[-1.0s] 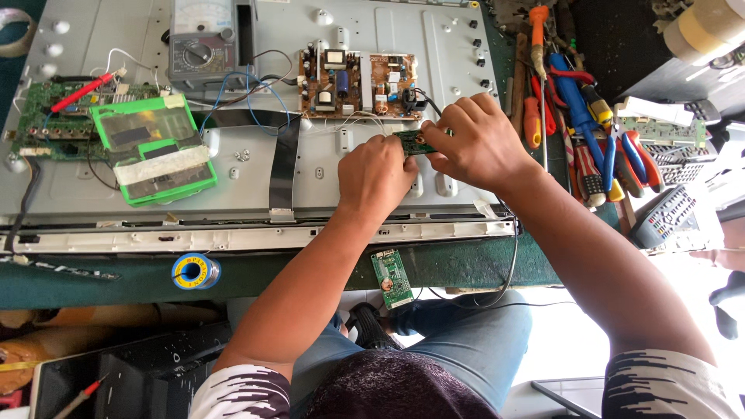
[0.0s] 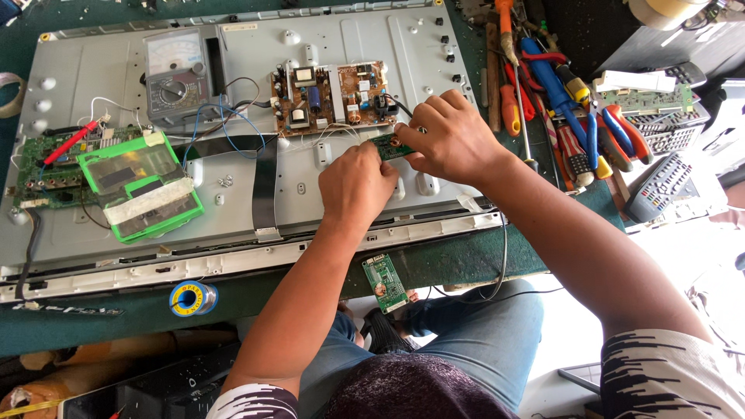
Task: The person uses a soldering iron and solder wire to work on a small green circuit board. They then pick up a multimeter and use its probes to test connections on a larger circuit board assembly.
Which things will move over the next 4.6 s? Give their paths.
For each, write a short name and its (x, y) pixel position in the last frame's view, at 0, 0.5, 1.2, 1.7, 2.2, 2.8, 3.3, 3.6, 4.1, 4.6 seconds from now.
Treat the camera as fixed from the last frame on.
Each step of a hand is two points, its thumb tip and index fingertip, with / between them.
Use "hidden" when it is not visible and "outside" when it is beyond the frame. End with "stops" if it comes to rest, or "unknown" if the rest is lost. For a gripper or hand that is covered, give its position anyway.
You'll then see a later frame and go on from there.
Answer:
small green circuit board with wires: (393, 145) (392, 147) (397, 143) (397, 144) (397, 144) (413, 137) (406, 125) (405, 125) (400, 136) (388, 168)
left hand: (383, 168)/(373, 171) (380, 167)/(372, 173) (375, 168)/(367, 173) (370, 171)/(367, 175) (365, 174)/(361, 179) (366, 175)/(362, 177) (375, 170)/(374, 165) (378, 165)/(381, 162) (376, 156)/(362, 145) (368, 184)/(370, 137)
right hand: (405, 142)/(403, 132) (405, 146)/(404, 132) (401, 156)/(404, 127) (400, 154)/(404, 127) (408, 153)/(404, 125) (425, 156)/(419, 121) (417, 151)/(419, 116) (413, 151)/(417, 114) (407, 161)/(410, 118) (398, 187)/(391, 140)

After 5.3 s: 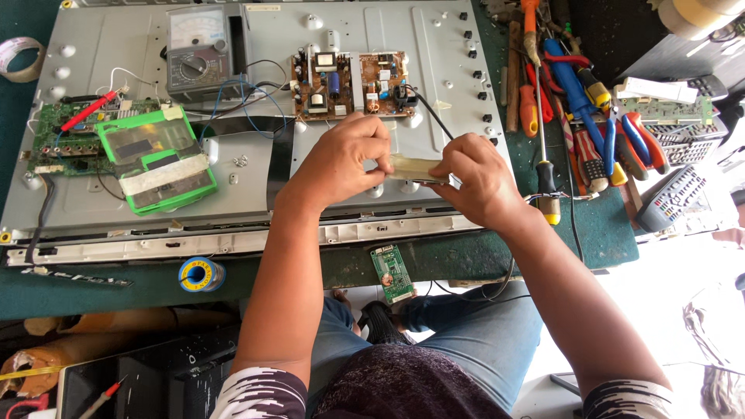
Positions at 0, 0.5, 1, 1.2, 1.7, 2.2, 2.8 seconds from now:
small green circuit board with wires: (416, 170) (416, 169) (401, 171) (400, 173) (401, 173) (413, 162) (403, 170)
small green circuit board: (392, 274) (392, 274) (392, 274) (392, 274) (403, 265) (420, 259) (420, 260)
left hand: (388, 171)/(385, 171) (390, 170)/(392, 157) (377, 169)/(385, 152) (375, 176)/(385, 158) (388, 185)/(386, 161) (395, 155)/(387, 163) (384, 189)/(393, 155)
right hand: (432, 179)/(436, 171) (427, 179)/(432, 161) (424, 193)/(439, 161) (401, 294)/(410, 259) (419, 295)/(410, 281) (443, 273)/(428, 268) (440, 278)/(436, 270)

